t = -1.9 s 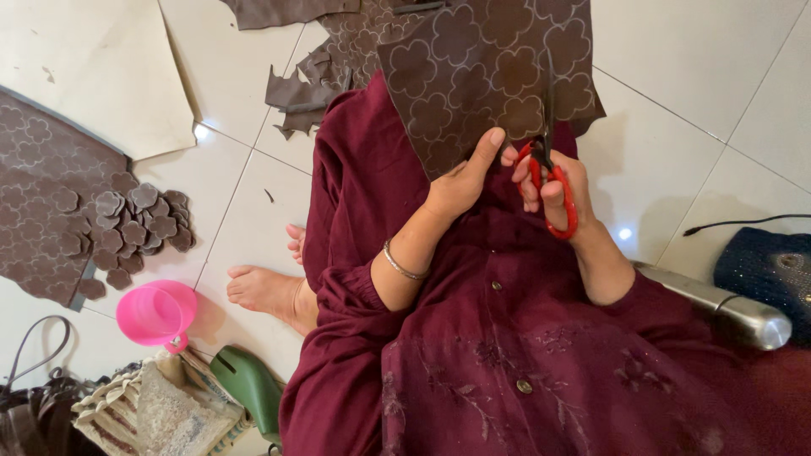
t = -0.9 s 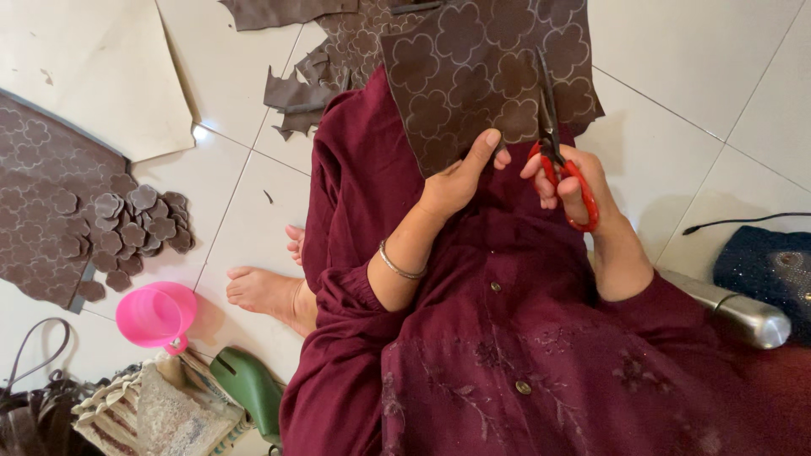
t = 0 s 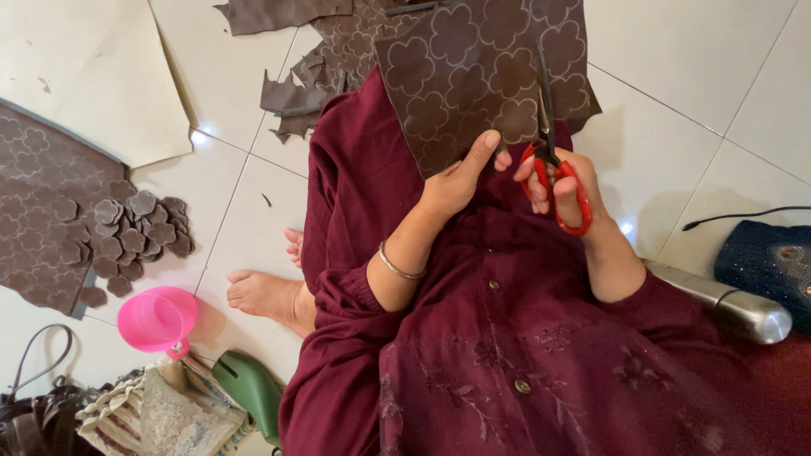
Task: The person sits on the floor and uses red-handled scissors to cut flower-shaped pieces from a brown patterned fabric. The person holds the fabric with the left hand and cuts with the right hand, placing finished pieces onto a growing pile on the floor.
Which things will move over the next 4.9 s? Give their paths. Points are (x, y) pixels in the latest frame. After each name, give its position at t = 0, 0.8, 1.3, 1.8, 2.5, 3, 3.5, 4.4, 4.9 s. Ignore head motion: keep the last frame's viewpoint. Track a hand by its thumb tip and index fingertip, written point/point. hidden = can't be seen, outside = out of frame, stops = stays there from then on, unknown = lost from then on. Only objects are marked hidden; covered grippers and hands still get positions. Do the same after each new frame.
red-handled scissors: (546, 153) (549, 152) (551, 151) (549, 149) (547, 153) (550, 153) (554, 152) (559, 134) (560, 132)
brown flower-patterned fabric piece: (479, 76) (478, 80) (480, 83) (478, 82) (482, 85) (484, 87) stops
right hand: (571, 187)/(524, 176) (565, 182)/(533, 177) (576, 178)/(532, 179) (571, 177)/(524, 174) (563, 173)/(516, 165) (568, 174)/(517, 162) (568, 172)/(519, 163) (580, 161)/(540, 162) (581, 158)/(542, 162)

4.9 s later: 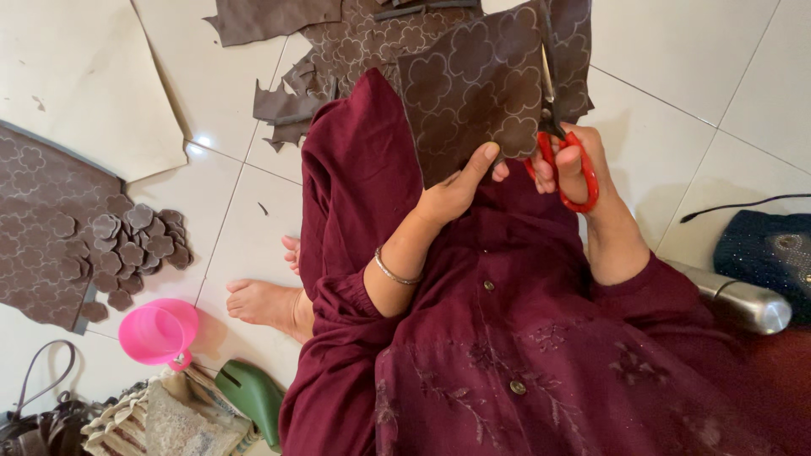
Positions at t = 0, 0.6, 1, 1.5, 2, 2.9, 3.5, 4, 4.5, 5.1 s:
red-handled scissors: (553, 129) (556, 131) (545, 148) (541, 158) (537, 170) (540, 215) (549, 217) (549, 218) stops
brown flower-patterned fabric piece: (479, 89) (481, 94) (474, 128) (466, 142) (461, 153) (460, 106) (469, 110) (468, 108) (453, 112) (452, 117)
left hand: (491, 147)/(501, 162) (492, 150)/(501, 161) (484, 178)/(491, 184) (478, 191)/(485, 200) (473, 200)/(480, 209) (497, 178)/(516, 181) (504, 192)/(520, 191) (498, 191)/(508, 186) (500, 187)/(515, 192) (503, 188)/(511, 179)
right hand: (574, 155)/(537, 160) (583, 149)/(535, 163) (584, 159)/(544, 187) (582, 167)/(530, 202) (579, 171)/(535, 216) (554, 262)/(501, 216) (570, 266)/(519, 227) (566, 265)/(514, 212) (567, 273)/(518, 221) (571, 269)/(504, 222)

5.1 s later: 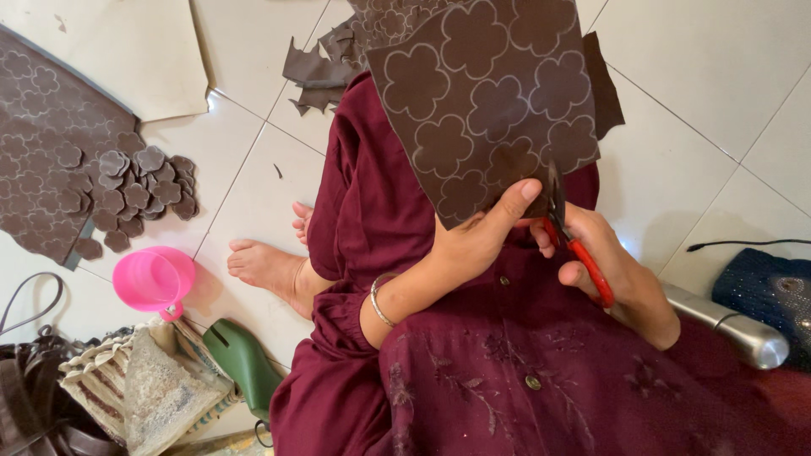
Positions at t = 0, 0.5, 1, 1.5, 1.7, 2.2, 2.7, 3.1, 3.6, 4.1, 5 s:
brown flower-patterned fabric piece: (488, 108) (484, 110) (486, 114) (485, 115) (484, 117) (483, 119) (489, 123) (492, 123) (503, 126) (511, 131) (514, 134)
left hand: (527, 187)/(536, 180) (525, 189)/(529, 187) (531, 189)/(533, 204) (530, 191)/(534, 204) (525, 197)/(534, 207) (532, 193)/(534, 220) (535, 198)/(538, 214) (532, 206)/(543, 212) (538, 209)/(547, 212) (538, 216)/(549, 218) (542, 215)/(552, 224)
right hand: (583, 278)/(517, 224) (581, 275)/(531, 246) (584, 272)/(529, 244) (580, 271)/(523, 245) (574, 273)/(524, 246) (558, 267)/(526, 249) (577, 270)/(528, 248) (583, 275)/(529, 245) (592, 273)/(535, 245) (603, 270)/(555, 254) (584, 265)/(550, 253)

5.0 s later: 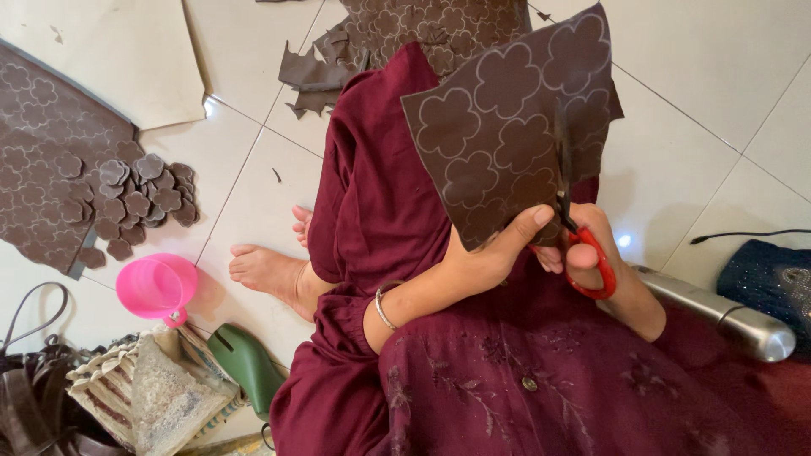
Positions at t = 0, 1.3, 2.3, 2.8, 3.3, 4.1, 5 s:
red-handled scissors: (568, 223) (587, 230) (589, 230) (586, 233) (582, 232) (574, 209) (567, 202)
brown flower-patterned fabric piece: (512, 132) (539, 164) (533, 183) (523, 194) (521, 196) stops
left hand: (542, 212)/(552, 220) (507, 169)/(499, 156) (525, 181)/(501, 192) (523, 182)/(502, 188) (521, 182)/(502, 188) (520, 171)/(505, 175) (519, 164)/(507, 167)
right hand: (586, 261)/(552, 249) (619, 268)/(559, 260) (601, 244)/(569, 241) (606, 256)/(556, 231) (612, 265)/(564, 259) (587, 230)/(550, 223) (605, 220)/(549, 226)

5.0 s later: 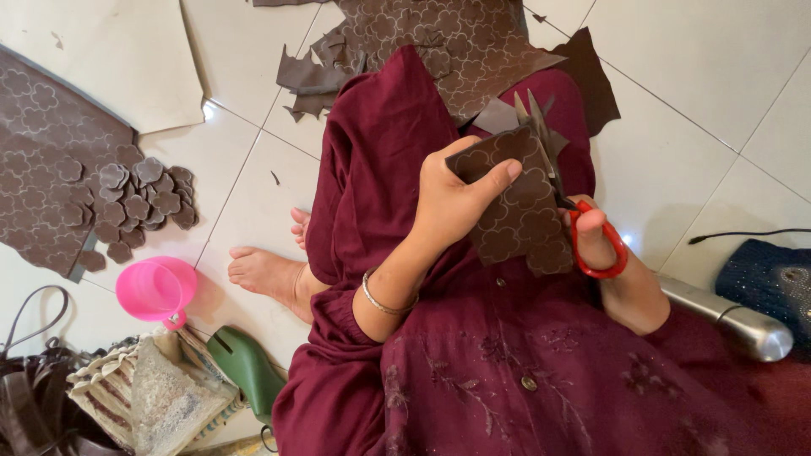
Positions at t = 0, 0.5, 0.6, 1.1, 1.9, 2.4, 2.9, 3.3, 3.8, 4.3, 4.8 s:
red-handled scissors: (565, 203) (560, 191) (559, 188) (610, 141) (566, 194) (617, 157) (642, 158) (654, 156) (654, 149) (647, 138) (594, 179)
brown flower-patterned fabric piece: (514, 200) (510, 202) (511, 203) (524, 136) (471, 87) (521, 107) (553, 127) (560, 122) (569, 125) (552, 127) (495, 78)
left hand: (516, 165)/(505, 168) (517, 170)/(509, 167) (519, 169)/(511, 165) (485, 152)/(502, 121) (485, 140)/(473, 112) (528, 168)/(524, 145) (550, 179)/(548, 155) (521, 185)/(523, 165) (490, 157)/(499, 133) (484, 150)/(493, 137) (480, 143)/(462, 112)
right hand: (603, 220)/(547, 227) (614, 207)/(560, 239) (606, 209)/(559, 228) (570, 175)/(577, 173) (564, 223)/(537, 199) (586, 188)/(573, 151) (583, 182)/(601, 193) (600, 184)/(591, 187) (606, 172)/(589, 170) (624, 160)/(610, 144) (599, 214)/(557, 186)

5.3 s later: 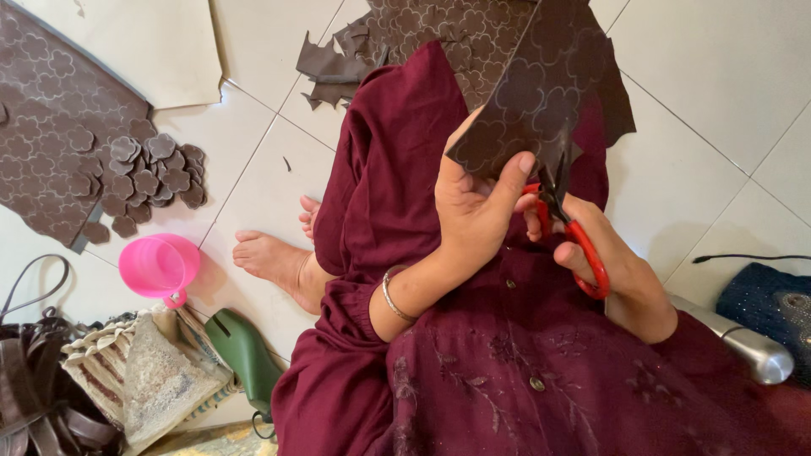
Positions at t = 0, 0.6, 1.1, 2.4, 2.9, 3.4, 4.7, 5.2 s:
red-handled scissors: (556, 203) (553, 205) (557, 205) (574, 206) (571, 215) (562, 216) (555, 217) (549, 206)
brown flower-patterned fabric piece: (535, 91) (528, 97) (528, 96) (532, 118) (582, 116) (564, 118) (569, 127) (562, 106)
left hand: (523, 162)/(494, 122) (524, 166)/(484, 118) (524, 164)/(482, 110) (525, 178)/(487, 79) (533, 180)/(492, 62) (535, 168)/(488, 52) (526, 176)/(491, 66) (520, 154)/(524, 132)
right hand: (570, 256)/(518, 209) (578, 256)/(520, 217) (578, 254)/(537, 226) (605, 253)/(578, 239) (621, 253)/(566, 245) (605, 258)/(557, 244) (595, 256)/(543, 245) (583, 244)/(530, 237)

